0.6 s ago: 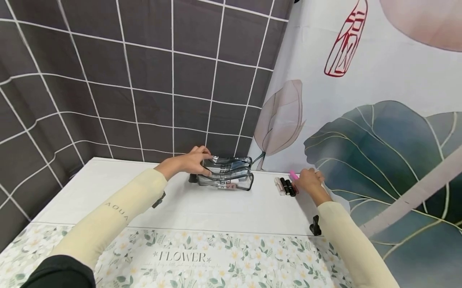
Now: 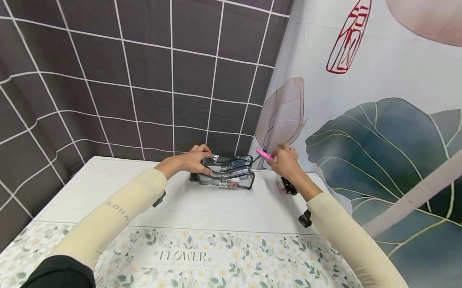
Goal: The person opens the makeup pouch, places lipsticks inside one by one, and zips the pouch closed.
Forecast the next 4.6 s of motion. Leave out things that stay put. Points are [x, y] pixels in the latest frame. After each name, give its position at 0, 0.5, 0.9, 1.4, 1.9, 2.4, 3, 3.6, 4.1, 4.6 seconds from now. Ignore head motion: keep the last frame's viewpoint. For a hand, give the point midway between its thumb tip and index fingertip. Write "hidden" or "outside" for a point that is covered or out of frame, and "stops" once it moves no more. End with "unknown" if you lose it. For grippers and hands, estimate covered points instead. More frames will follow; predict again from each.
bright pink lipstick: [265, 155] [240, 154] [229, 160] [242, 182] stops
right hand: [273, 161] [248, 158] [238, 161] [238, 162] [250, 156] [279, 164] [302, 186] [305, 186] [304, 185] [295, 174]

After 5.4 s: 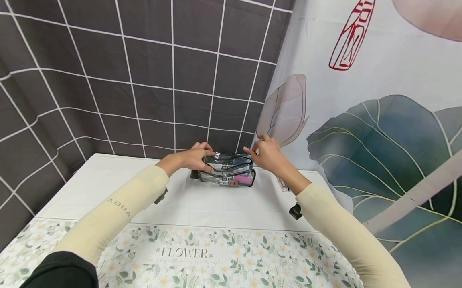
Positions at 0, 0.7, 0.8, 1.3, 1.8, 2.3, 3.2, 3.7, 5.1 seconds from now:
black lipstick: [293, 185] [293, 185] [293, 185] [293, 185] [293, 185] [294, 186] [299, 182] [285, 166] [235, 157]
right hand: [252, 154] [245, 153] [249, 149] [276, 155] [296, 178] [299, 180] [304, 180] [293, 172] [240, 158]

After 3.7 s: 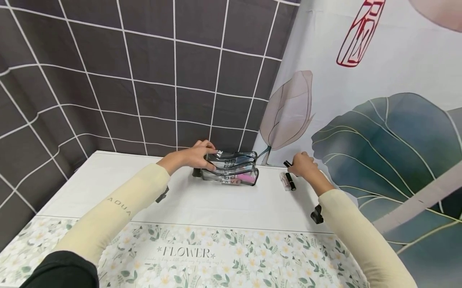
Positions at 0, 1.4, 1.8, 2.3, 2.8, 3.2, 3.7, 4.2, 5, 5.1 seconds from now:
black lipstick: [289, 166] [238, 156] hidden hidden hidden hidden hidden hidden hidden hidden
black lipstick with gold band: [291, 182] [291, 182] [291, 182] [291, 182] [291, 182] [291, 182] [296, 182] [291, 174] [271, 155] [269, 152]
right hand: [297, 172] [243, 157] [245, 156] [266, 154] [292, 177] [301, 183] [303, 186] [303, 180] [282, 161] [279, 158]

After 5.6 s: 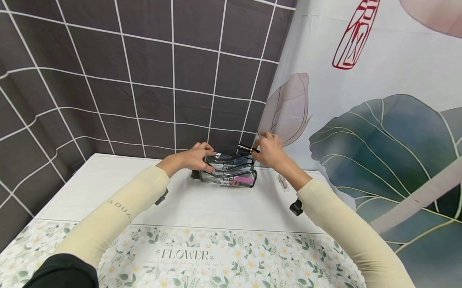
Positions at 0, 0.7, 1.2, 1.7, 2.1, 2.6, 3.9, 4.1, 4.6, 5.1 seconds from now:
black lipstick with gold band: [247, 149] [238, 159] hidden hidden hidden hidden hidden hidden hidden hidden
pale pink lipstick in clear case: [284, 183] [284, 183] [284, 183] [284, 183] [284, 183] [284, 183] [280, 180] [278, 177] [270, 165] [266, 155]
right hand: [256, 151] [237, 162] [251, 152] [271, 158] [280, 165] [285, 177] [290, 185] [289, 183] [280, 170] [275, 159]

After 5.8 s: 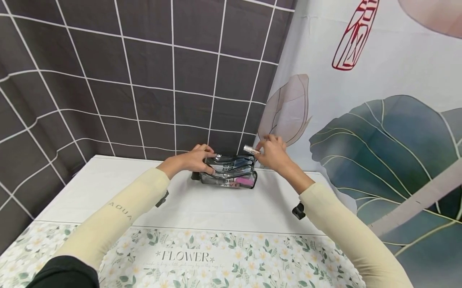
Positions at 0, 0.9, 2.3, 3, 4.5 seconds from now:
right hand: [260, 154] [241, 157] [261, 173] [261, 178] [265, 163]

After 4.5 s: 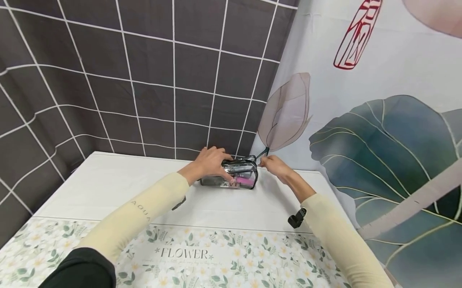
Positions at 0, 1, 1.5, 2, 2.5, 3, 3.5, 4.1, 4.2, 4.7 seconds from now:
left hand: [235, 171] [235, 169] [236, 169] [237, 161] [237, 163] [230, 160] [206, 155] [197, 163] [197, 165] [198, 169]
right hand: [265, 162] [243, 161] [242, 163] [244, 159] stops

